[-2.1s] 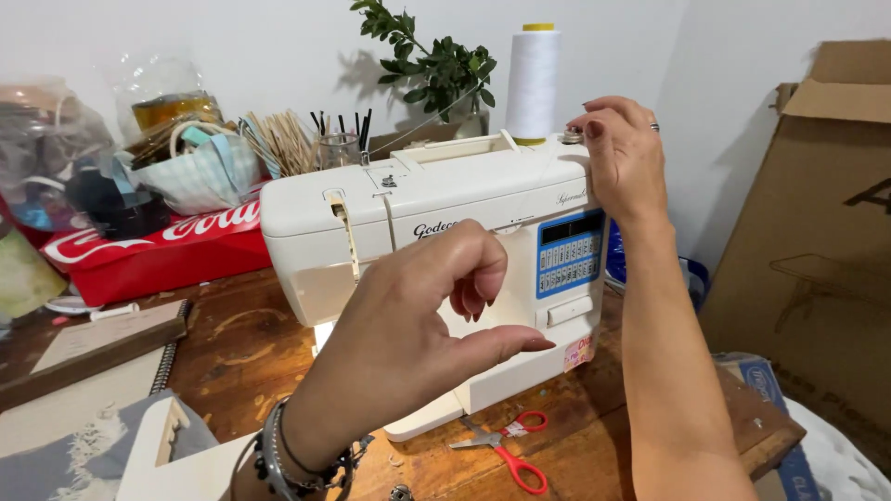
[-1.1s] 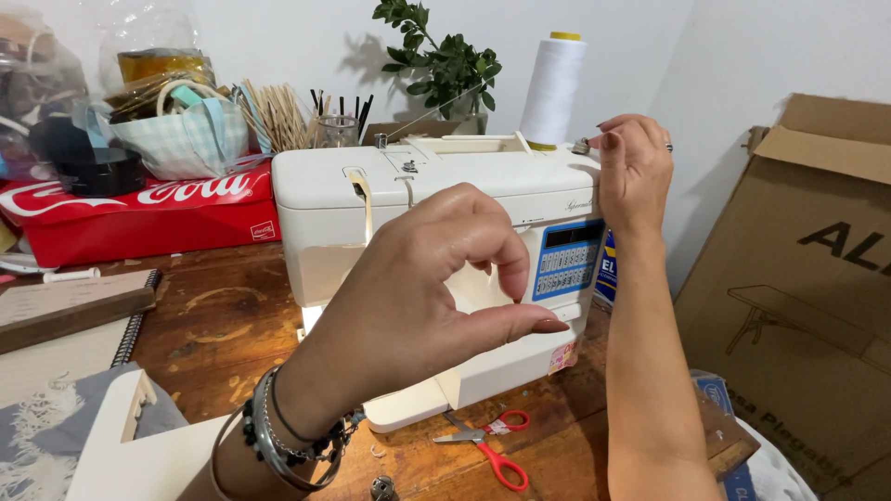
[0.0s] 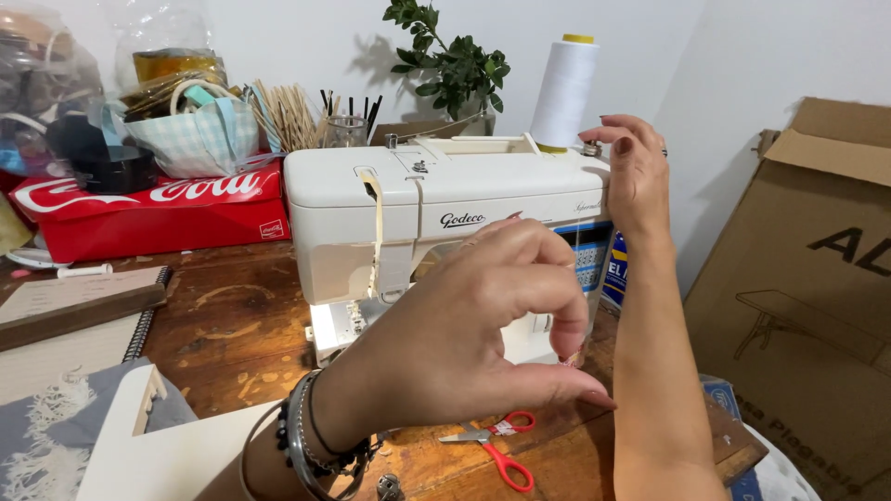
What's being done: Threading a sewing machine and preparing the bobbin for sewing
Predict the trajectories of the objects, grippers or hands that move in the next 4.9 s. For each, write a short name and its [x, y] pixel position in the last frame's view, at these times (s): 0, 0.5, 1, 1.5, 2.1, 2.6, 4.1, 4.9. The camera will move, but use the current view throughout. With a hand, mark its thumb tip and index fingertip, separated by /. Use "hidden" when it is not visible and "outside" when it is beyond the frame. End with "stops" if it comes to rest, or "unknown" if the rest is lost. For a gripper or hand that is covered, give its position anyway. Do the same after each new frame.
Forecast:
white thread strand: [578, 237] [565, 210] [561, 211] [563, 212] [564, 213] [563, 213] [564, 216] [574, 228]
left hand: [604, 399]/[557, 358] [575, 339]/[529, 308] [572, 340]/[527, 307] [575, 338]/[534, 306] [576, 347]/[533, 312] [572, 346]/[533, 310] [568, 338]/[540, 303] [584, 365]/[561, 324]
right hand: [626, 140]/[585, 138] [627, 137]/[592, 143] [625, 134]/[602, 151] [626, 137]/[601, 150] [628, 141]/[594, 149] [626, 139]/[583, 139] [624, 141]/[589, 148] [625, 143]/[594, 151]

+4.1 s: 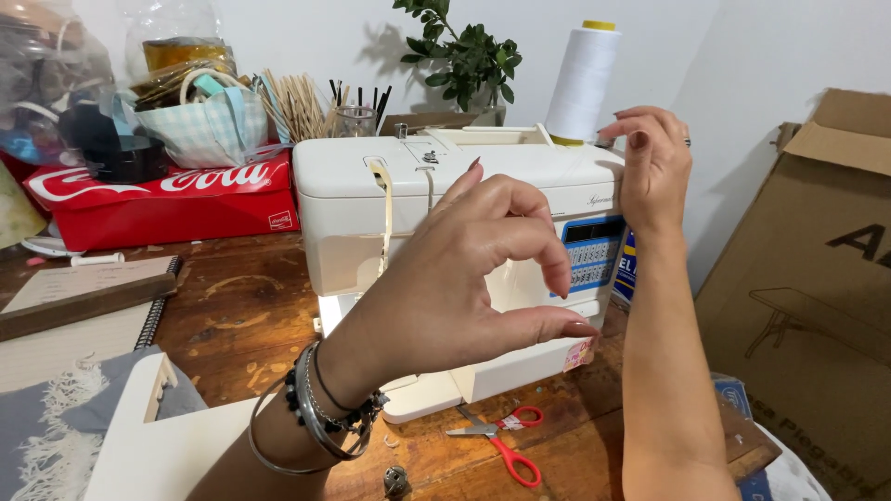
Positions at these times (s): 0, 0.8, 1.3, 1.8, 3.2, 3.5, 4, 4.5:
white thread strand: [582, 206] [593, 218] [586, 211] [638, 243] [578, 204] stops
left hand: [584, 332]/[555, 296] [601, 360]/[577, 317] [590, 337]/[561, 304] [660, 458]/[646, 409] [580, 320]/[549, 286] stops

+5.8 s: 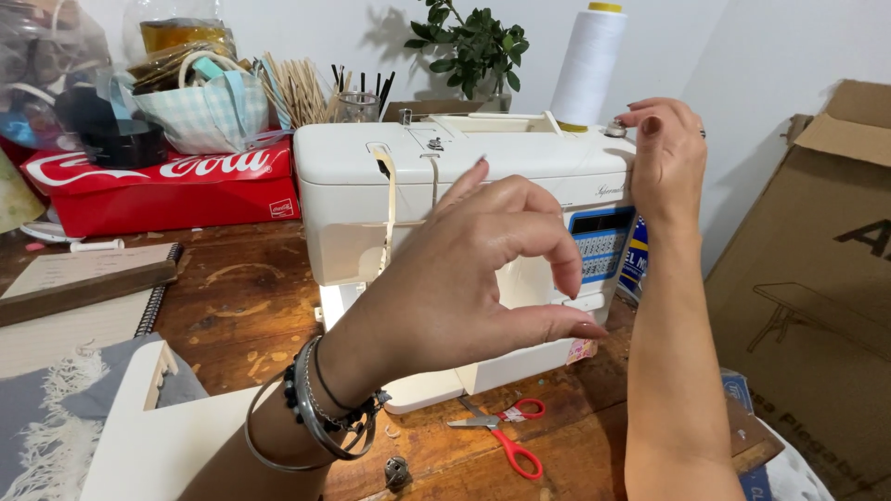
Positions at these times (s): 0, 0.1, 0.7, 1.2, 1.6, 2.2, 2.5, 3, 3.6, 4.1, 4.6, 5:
white thread strand: [594, 202] [594, 206] [642, 232] [588, 195] [581, 195] [591, 197] [588, 195] [594, 205] [592, 202] [600, 211] [600, 211] [592, 204]
left hand: [595, 333]/[564, 295] [595, 339]/[569, 302] [665, 453]/[652, 402] [584, 312]/[553, 273] [578, 307]/[546, 269] [587, 320]/[559, 284] [583, 313]/[558, 284] [596, 332]/[569, 297] [589, 325]/[564, 293] [610, 348]/[584, 310] [609, 347]/[582, 307] [595, 322]/[566, 293]

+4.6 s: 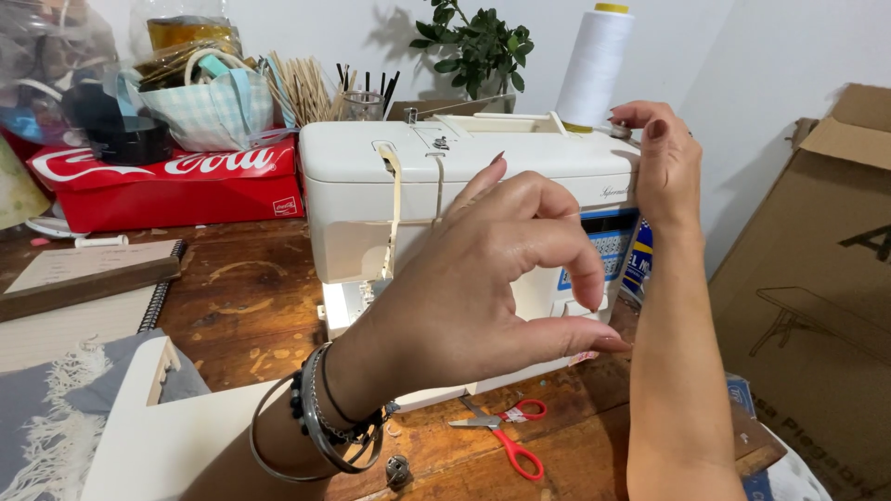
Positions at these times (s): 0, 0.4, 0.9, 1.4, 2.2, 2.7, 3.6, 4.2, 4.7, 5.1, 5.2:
white thread strand: [607, 209] [598, 202] [599, 200] [609, 208] [598, 197] [628, 216] [635, 266] [577, 223] [556, 202] [545, 193] [546, 189]
left hand: [614, 346]/[587, 306] [600, 320]/[572, 291] [602, 324]/[570, 291] [610, 352]/[587, 314] [592, 263]/[585, 199] [604, 271]/[572, 318] outside/[562, 477] [583, 429]/[483, 414] [547, 367]/[447, 353] [530, 350]/[432, 340] [532, 349]/[438, 338]
right hand: [662, 119]/[617, 120] [653, 117]/[630, 121] [664, 123]/[641, 116] [667, 118]/[631, 118] [682, 146]/[670, 184] [699, 128]/[678, 165] [674, 110]/[634, 130] [713, 102]/[642, 119] [674, 135]/[643, 153] [681, 118]/[628, 127] [709, 114]/[628, 119]

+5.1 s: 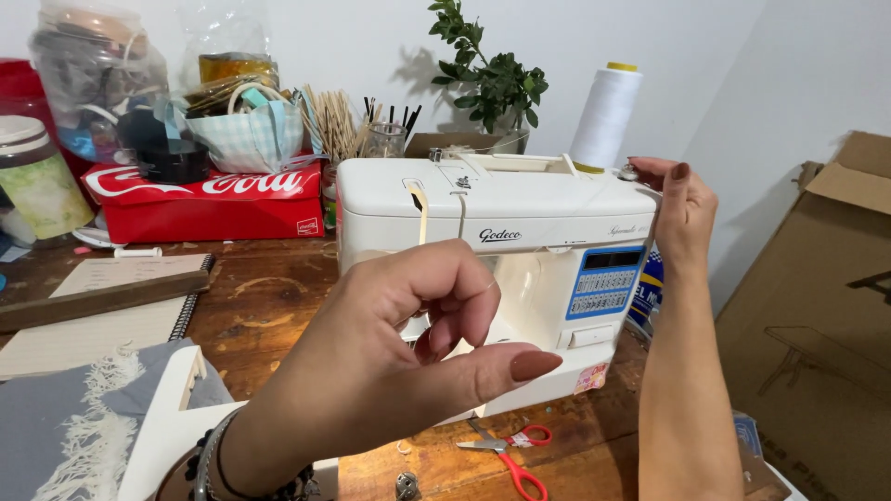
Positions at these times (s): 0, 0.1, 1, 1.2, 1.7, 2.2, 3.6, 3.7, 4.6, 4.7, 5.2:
white thread strand: [557, 230] [558, 226] [545, 218] [541, 217] [546, 218] [548, 220] [545, 212] [541, 214] [567, 224] [584, 222] [568, 219]
left hand: [540, 362]/[457, 349] [542, 362]/[461, 348] [537, 338]/[463, 326] [532, 334]/[459, 323] [533, 338]/[466, 321] [537, 353]/[471, 329] [529, 326]/[474, 302] [524, 324]/[473, 300] [551, 336]/[506, 310] [583, 341]/[541, 312] [550, 312]/[516, 301]
right hand: [682, 161]/[634, 165] [706, 160]/[634, 158] [658, 171]/[617, 182] [620, 230]/[592, 230] [664, 184]/[631, 187] [668, 179]/[644, 186] [699, 179]/[646, 187] [686, 173]/[639, 186] [658, 146]/[626, 165] [667, 148]/[635, 168] [666, 159]/[638, 171]

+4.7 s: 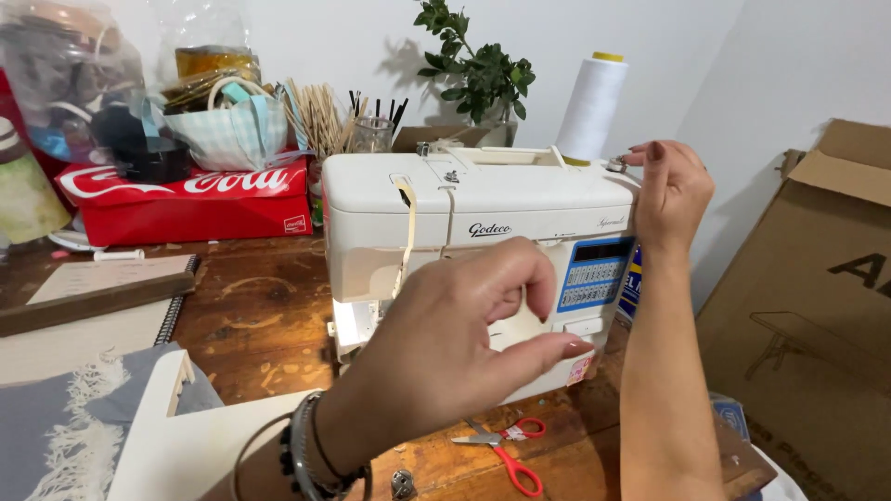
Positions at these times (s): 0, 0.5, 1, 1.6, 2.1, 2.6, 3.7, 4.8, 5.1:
white thread strand: [578, 223] [561, 220] [571, 224] [542, 209] [542, 208] [548, 210] stops
left hand: [579, 345]/[535, 317] [544, 315]/[509, 305] [575, 343]/[520, 315] [521, 293]/[475, 279] [530, 305]/[480, 289] [529, 308]/[485, 294] [533, 331]/[487, 314] [532, 335]/[492, 303] [534, 340]/[487, 305]
right hand: [657, 143]/[625, 163] [657, 154]/[629, 166] [656, 159]/[628, 164] [654, 163]/[616, 164] stops

